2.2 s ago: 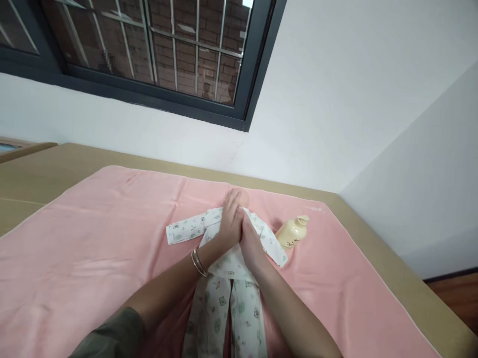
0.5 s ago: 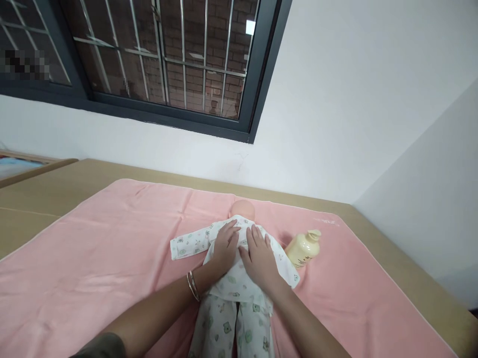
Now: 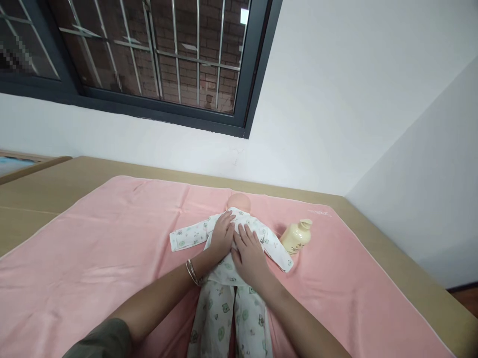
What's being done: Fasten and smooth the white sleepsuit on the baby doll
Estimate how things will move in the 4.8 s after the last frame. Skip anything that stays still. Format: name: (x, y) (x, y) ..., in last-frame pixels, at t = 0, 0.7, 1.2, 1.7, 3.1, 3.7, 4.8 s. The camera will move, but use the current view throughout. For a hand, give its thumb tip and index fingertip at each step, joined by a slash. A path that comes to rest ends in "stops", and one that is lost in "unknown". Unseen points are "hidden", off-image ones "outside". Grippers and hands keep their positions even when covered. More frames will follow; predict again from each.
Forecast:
right hand: (237, 245)/(234, 227) (242, 221)/(242, 223) (242, 224)/(239, 222) (246, 225)/(242, 214) (245, 228)/(243, 225) (246, 228)/(245, 226) (240, 227)/(242, 211)

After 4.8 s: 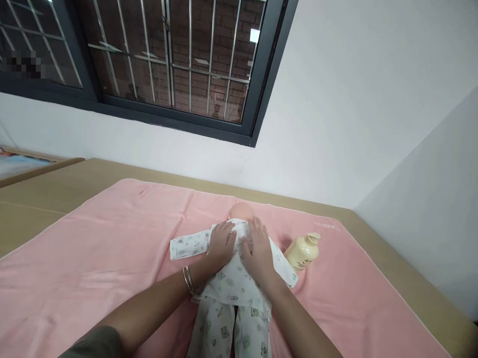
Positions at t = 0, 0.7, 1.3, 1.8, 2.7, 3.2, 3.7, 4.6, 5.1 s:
left hand: (234, 231)/(237, 226) (233, 232)/(236, 226) (234, 232)/(236, 225) (281, 220)/(293, 230) (238, 217)/(261, 223) (224, 203)/(244, 204) (233, 219)/(254, 227) (234, 226)/(238, 220) (233, 228)/(236, 222)
right hand: (244, 238)/(246, 221) (238, 244)/(238, 228) (238, 248)/(238, 231) (312, 243)/(313, 228) (230, 262)/(237, 228) (205, 251)/(219, 215) (209, 280)/(227, 232) (238, 243)/(238, 228) (235, 239)/(236, 223)

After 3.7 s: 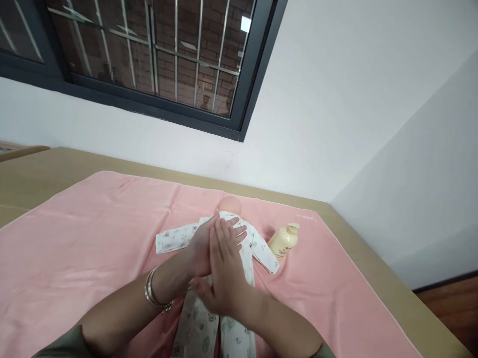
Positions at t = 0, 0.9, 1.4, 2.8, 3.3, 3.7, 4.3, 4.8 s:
left hand: (220, 210)/(241, 217) (222, 217)/(226, 211) (221, 219)/(224, 213) (223, 222)/(226, 216) (226, 223)/(229, 216) (225, 224)/(226, 217) (225, 224)/(226, 216) (224, 224)/(223, 220)
right hand: (197, 267)/(214, 222) (225, 234)/(226, 219) (223, 230)/(224, 215) (228, 222)/(232, 219) (230, 228)/(234, 217) (230, 231)/(235, 221) (230, 229)/(235, 216) (232, 228)/(236, 224)

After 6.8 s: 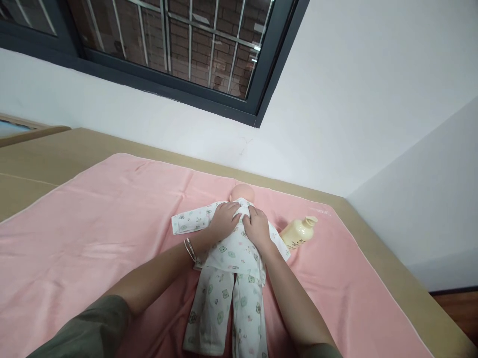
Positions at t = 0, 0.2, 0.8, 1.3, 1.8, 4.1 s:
left hand: (240, 213)/(243, 207) (240, 214)/(239, 214) (240, 214)/(239, 214) (238, 213)/(237, 207) (238, 213)/(237, 205) (231, 211)/(231, 202)

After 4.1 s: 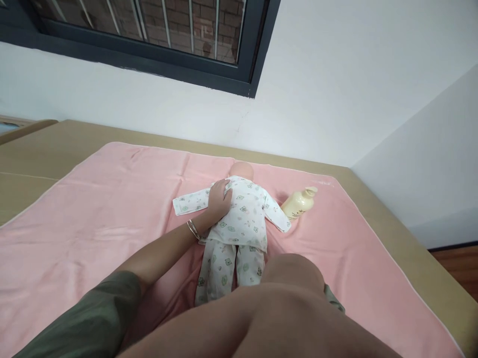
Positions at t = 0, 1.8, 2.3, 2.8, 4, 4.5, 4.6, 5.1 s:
left hand: (230, 189)/(230, 180) (230, 190)/(230, 181) (283, 181)/(295, 186) (287, 185)/(302, 195) unknown

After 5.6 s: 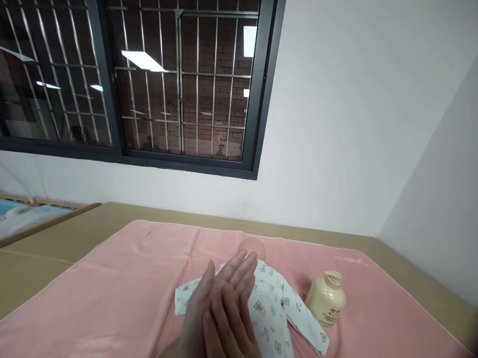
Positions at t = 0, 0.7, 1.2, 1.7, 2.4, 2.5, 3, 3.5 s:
white patterned baby sleepsuit: (255, 318) (253, 325) (251, 324) (250, 323) (250, 324) (251, 322) (249, 328) (248, 326)
left hand: (216, 259)/(242, 244) (242, 273)/(245, 262) (242, 272)/(245, 263) (239, 272)/(245, 264) (241, 270)/(243, 263) (242, 270)/(245, 263) (242, 272)/(241, 265) (244, 275)/(243, 267)
right hand: (205, 331)/(202, 312) (260, 285)/(258, 267) (256, 281)/(259, 263) (252, 296)/(251, 271) (257, 276)/(258, 271) (257, 277)/(257, 268) (257, 290)/(250, 277) (255, 289)/(255, 271)

